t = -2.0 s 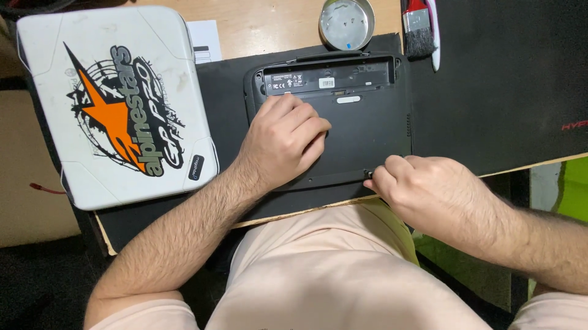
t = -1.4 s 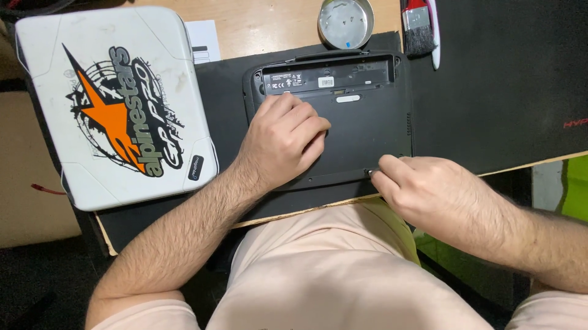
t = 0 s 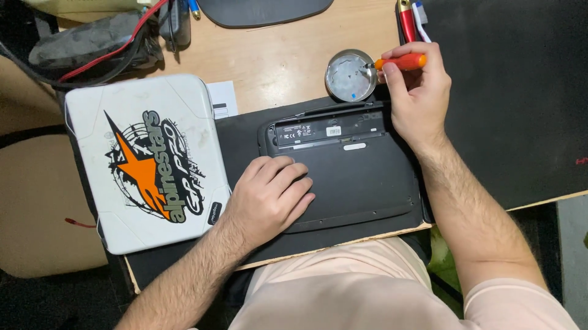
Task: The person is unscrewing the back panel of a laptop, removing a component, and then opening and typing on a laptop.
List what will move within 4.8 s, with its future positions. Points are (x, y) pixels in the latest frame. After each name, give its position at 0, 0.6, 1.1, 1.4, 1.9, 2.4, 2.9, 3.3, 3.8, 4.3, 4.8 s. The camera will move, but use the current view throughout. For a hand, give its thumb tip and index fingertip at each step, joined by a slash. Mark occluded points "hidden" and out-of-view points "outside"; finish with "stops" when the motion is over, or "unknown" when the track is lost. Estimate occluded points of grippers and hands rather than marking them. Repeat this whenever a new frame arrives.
dark grey laptop: (340, 168) (339, 169) (333, 171) (333, 171) (333, 171) (333, 171) (328, 171) stops
orange-red screwdriver: (397, 63) (407, 74) (365, 169) (363, 175) (358, 197) (364, 207) (351, 241) (345, 241) (343, 240) (341, 240) (329, 228)
left hand: (314, 190)/(306, 183) (307, 186)/(306, 183) (317, 191)/(316, 181) (314, 188)/(314, 187) (314, 189)/(311, 189) (309, 192)/(313, 184) (300, 197)/(310, 181) stops
right hand: (388, 62)/(395, 53) (397, 71)/(403, 64) (369, 167)/(368, 159) (364, 174)/(366, 167) (346, 197)/(354, 191) (351, 206)/(364, 196) (341, 241)/(350, 233) (334, 239)/(342, 233) (331, 238)/(337, 231) stops

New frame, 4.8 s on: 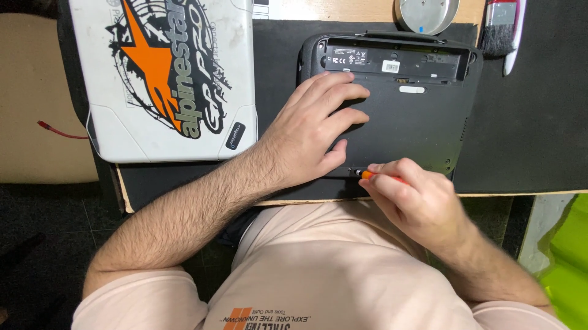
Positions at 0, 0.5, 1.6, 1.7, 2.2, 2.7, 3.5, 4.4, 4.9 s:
orange-red screwdriver: (369, 175) (360, 177) (362, 180) (364, 179) (371, 185) hidden hidden (363, 176) (356, 172)
left hand: (341, 138)/(361, 119) (338, 139)/(359, 121) (340, 138)/(361, 123) (339, 138)/(361, 124) (380, 181)/(365, 172) (374, 183)/(369, 178) (370, 190)/(370, 173) (337, 124)/(366, 112) (338, 127)/(367, 112)
right hand: (366, 184)/(375, 180) (387, 182)/(399, 203) (365, 191)/(386, 186) (368, 179)/(399, 190) (358, 197)/(394, 179) (382, 189)/(389, 196) (385, 183)/(391, 200) (373, 174)/(395, 190) (392, 173)/(392, 194)

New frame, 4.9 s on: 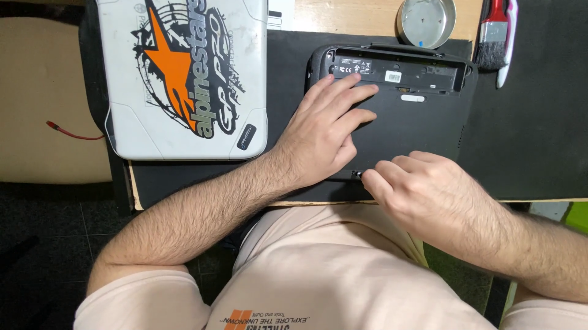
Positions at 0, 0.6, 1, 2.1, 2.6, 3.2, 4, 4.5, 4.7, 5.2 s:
dark grey laptop: (388, 116) (391, 118) (389, 123) (390, 129) (390, 129) (390, 129) (390, 129) (390, 129) (390, 129) (385, 129)
orange-red screwdriver: (359, 175) (481, 146) (497, 121) hidden hidden hidden hidden hidden hidden hidden
black laptop battery: hidden hidden hidden outside outside (392, 77) (386, 95) (385, 90) (388, 89) (384, 88)
left hand: (343, 132)/(370, 118) (355, 132)/(374, 103) (373, 176)/(379, 105) outside outside (333, 80)/(321, 62) (334, 103)/(328, 83) (334, 100)/(330, 83) (338, 99)/(337, 67) (344, 95)/(339, 57)
right hand: (393, 177)/(393, 196) (466, 146)/(483, 148) (494, 121)/(500, 124) outside outside (469, 84)/(485, 69) (460, 100)/(474, 86) (456, 96)/(466, 85) (458, 94)/(461, 90) (442, 103)/(447, 60)

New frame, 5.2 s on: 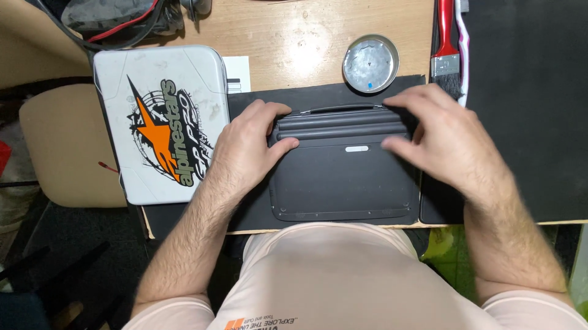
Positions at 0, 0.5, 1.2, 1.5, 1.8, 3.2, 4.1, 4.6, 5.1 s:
dark grey laptop: (341, 166) (340, 166) (344, 168) (345, 169) (348, 169) (370, 178) (380, 142) (392, 133) (398, 139)
black laptop battery: (341, 127) (338, 126) (354, 124) (354, 124) (354, 124) (403, 141) hidden hidden hidden
round metal tin: (370, 64) (370, 64) (444, 53) (542, 69) outside stops
red-handled paintbrush: (446, 49) (446, 49) (446, 49) (446, 49) (483, 15) (512, 36) stops
white and purple toothbrush: (464, 50) (464, 50) (464, 50) (464, 50) (530, 16) (531, 45) stops
left hand: (295, 143)/(287, 112) (295, 142)/(287, 111) (296, 143)/(302, 120) (317, 142)/(318, 117) (318, 142)/(320, 118) (419, 116)/(363, 117) (319, 123)/(314, 87) (331, 119)/(308, 71) (321, 194)/(352, 117)
right hand: (385, 144)/(388, 103) (367, 148)/(384, 105) (422, 68)/(459, 24) (489, 81)/(541, 40) (418, 75)/(419, 57) (462, 160)/(460, 146) (451, 125)/(470, 96) (449, 122)/(492, 86) (438, 204)/(475, 143)

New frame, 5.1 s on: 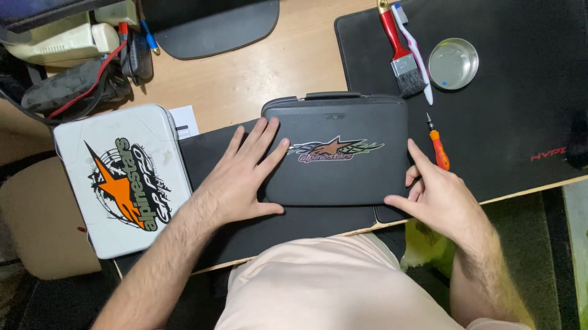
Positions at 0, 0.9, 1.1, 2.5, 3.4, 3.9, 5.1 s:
dark grey laptop: (334, 150) (339, 118) (336, 118) (337, 117) (338, 115) (337, 116) (340, 145)
left hand: (281, 214)/(287, 139) (257, 47)/(268, 35) (269, 82)/(274, 70) (269, 165)/(267, 170) (277, 109)/(265, 80) (260, 109)/(259, 79) (262, 123)/(269, 103)
right hand: (389, 202)/(407, 142) (390, 204)/(404, 158) (389, 205)/(406, 156) (436, 140)/(414, 156) (396, 101)/(409, 69) (416, 91)/(408, 65) (417, 113)/(413, 97)

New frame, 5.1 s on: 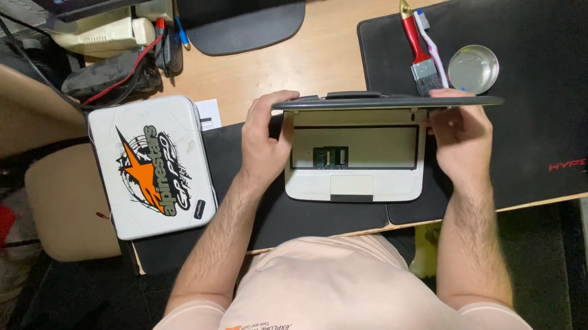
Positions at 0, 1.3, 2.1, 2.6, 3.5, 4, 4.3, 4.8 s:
dark grey laptop: (358, 142) (364, 143) (371, 138) stops
white laptop with orange star sticker: (153, 168) (153, 168) (140, 167) (152, 169) (175, 167) (196, 176) (212, 178) (215, 179)
left hand: (285, 116)/(293, 97) (307, 198)/(295, 154) (195, 206)/(176, 228) (147, 258)/(140, 238) (162, 244)/(147, 222) (175, 222)/(134, 203) (186, 211)/(145, 181) (198, 259)/(186, 201)
right hand: (436, 114)/(432, 98) (421, 194)/(433, 168) (226, 157)/(211, 129) (172, 136)/(157, 87) (186, 150)/(178, 88) (218, 167)/(242, 121) (251, 181)/(265, 132) (296, 195)/(284, 164)

